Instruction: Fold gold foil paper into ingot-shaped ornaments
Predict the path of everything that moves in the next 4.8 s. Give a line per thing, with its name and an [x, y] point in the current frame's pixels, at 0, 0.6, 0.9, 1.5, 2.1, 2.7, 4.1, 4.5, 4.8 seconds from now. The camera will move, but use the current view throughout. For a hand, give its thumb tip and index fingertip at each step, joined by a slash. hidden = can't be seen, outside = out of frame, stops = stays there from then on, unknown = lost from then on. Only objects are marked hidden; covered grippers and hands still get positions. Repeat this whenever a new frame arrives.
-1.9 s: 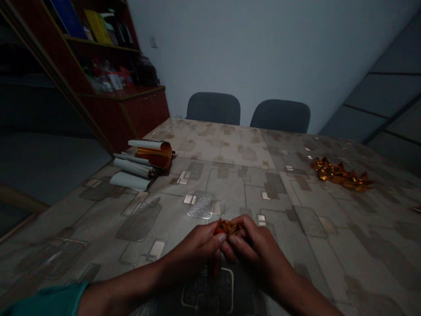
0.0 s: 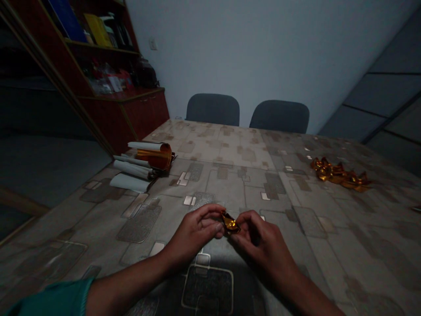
gold foil paper ingot: [230, 223] [231, 227] [229, 228] [227, 231] [230, 238] stops
left hand: [225, 226]/[224, 212] [227, 229]/[229, 214] [228, 228]/[229, 214] [226, 229]/[228, 216] [229, 239]/[234, 222] [226, 238]/[232, 221] [229, 235]/[229, 244] [228, 236]/[236, 239] [229, 237]/[236, 243]
right hand: [235, 236]/[236, 231] [229, 239]/[227, 237] [228, 241]/[221, 234] [227, 251]/[221, 230] [228, 232]/[236, 233] [234, 238]/[234, 235] [229, 234]/[237, 233] stops

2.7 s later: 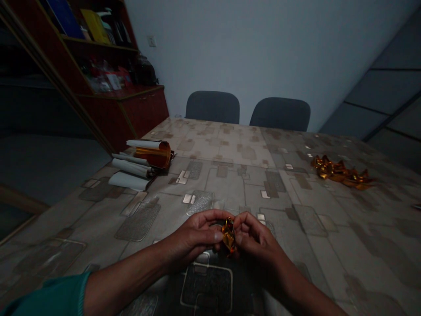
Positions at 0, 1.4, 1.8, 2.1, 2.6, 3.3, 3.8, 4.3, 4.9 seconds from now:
gold foil paper ingot: [228, 236] [231, 238] [230, 237] [230, 239] [228, 235] [231, 238] [229, 234] [230, 236] [232, 218]
left hand: [226, 237]/[232, 220] [228, 234]/[228, 243] [228, 235]/[235, 237] [228, 236]/[235, 241] [227, 230]/[239, 233] [230, 233]/[239, 233] [227, 228]/[239, 233] [229, 232]/[239, 235] [224, 218]/[231, 221]
right hand: [233, 236]/[234, 233] [229, 233]/[237, 231] [231, 235]/[236, 230] [229, 233]/[235, 232] [232, 235]/[234, 235] [236, 232]/[232, 236] [239, 224]/[238, 227] [233, 229]/[236, 230] [235, 229]/[236, 220]

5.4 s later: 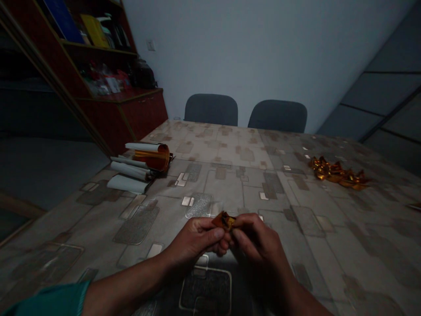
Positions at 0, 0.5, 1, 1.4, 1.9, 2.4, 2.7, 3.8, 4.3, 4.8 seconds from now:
gold foil paper ingot: [225, 222] [223, 226] [221, 225] [222, 225] [224, 226] [223, 228] [225, 232] [228, 222] [229, 223] [230, 237]
left hand: [226, 231]/[228, 240] [228, 237]/[229, 216] [227, 235]/[228, 220] [228, 234]/[229, 217] [228, 236]/[226, 218] [230, 239]/[225, 222] [232, 240]/[228, 225] [229, 231]/[226, 220] [226, 225]/[225, 230] unknown
right hand: [234, 232]/[231, 231] [234, 234]/[227, 235] [231, 238]/[220, 236] [233, 238]/[218, 229] [239, 233]/[231, 221] [237, 234]/[226, 228] [238, 231]/[231, 228] [234, 231]/[231, 226] [232, 234]/[233, 236] [233, 233]/[235, 229]

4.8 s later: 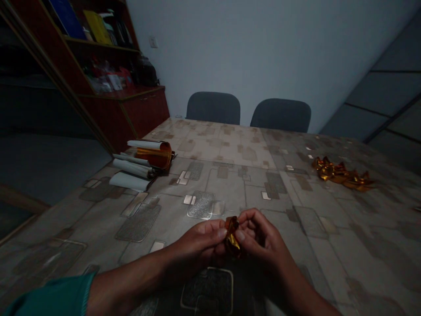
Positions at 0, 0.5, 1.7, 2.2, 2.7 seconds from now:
gold foil paper ingot: [232, 237] [233, 234] [234, 228] [232, 237] [233, 237]
right hand: [236, 233]/[238, 228] [231, 240]/[235, 233] [226, 239]/[227, 228] [232, 233]/[236, 236] [230, 234]/[237, 238]

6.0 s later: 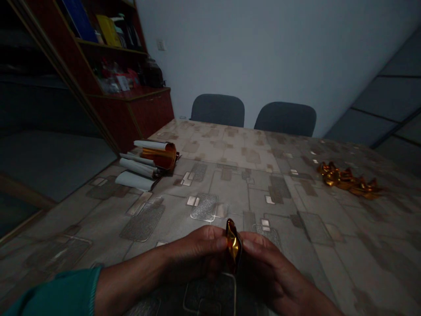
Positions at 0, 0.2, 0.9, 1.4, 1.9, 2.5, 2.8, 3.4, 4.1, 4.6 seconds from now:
gold foil paper ingot: [234, 243] [232, 243] [234, 245] [236, 245] [236, 237] [239, 238] [236, 236] [236, 237] [239, 242] [237, 228]
left hand: [231, 241]/[240, 255] [233, 242]/[240, 259] [239, 241]/[245, 264] [230, 233]/[231, 257] [230, 229]/[232, 245] [232, 230]/[226, 249] [233, 233]/[230, 249] [231, 235]/[228, 252] [232, 239]/[221, 263] [228, 228]/[227, 251]

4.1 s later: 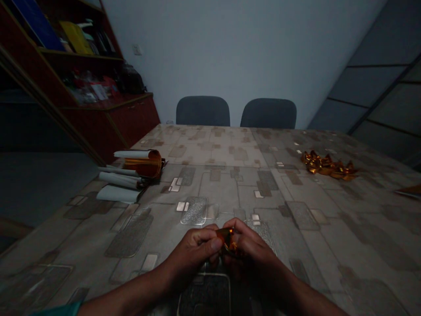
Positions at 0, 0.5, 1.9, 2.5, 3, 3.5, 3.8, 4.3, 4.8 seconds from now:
gold foil paper ingot: [229, 241] [226, 227] [226, 228] [225, 226] [227, 227] [225, 226] [222, 226] [229, 226] [266, 181]
left hand: [221, 239]/[214, 264] [217, 229]/[219, 251] [222, 237]/[225, 223] [218, 226]/[226, 219] [218, 227]/[228, 220] [220, 229]/[222, 221] [217, 224]/[218, 212] [221, 231]/[221, 219] [217, 228]/[221, 214]
right hand: [225, 234]/[225, 238] [223, 245]/[225, 225] [224, 237]/[226, 231] [230, 235]/[230, 224] [228, 234]/[232, 228] [226, 238]/[230, 217] [226, 243]/[227, 227] [225, 234]/[228, 219] [267, 185]/[270, 179]

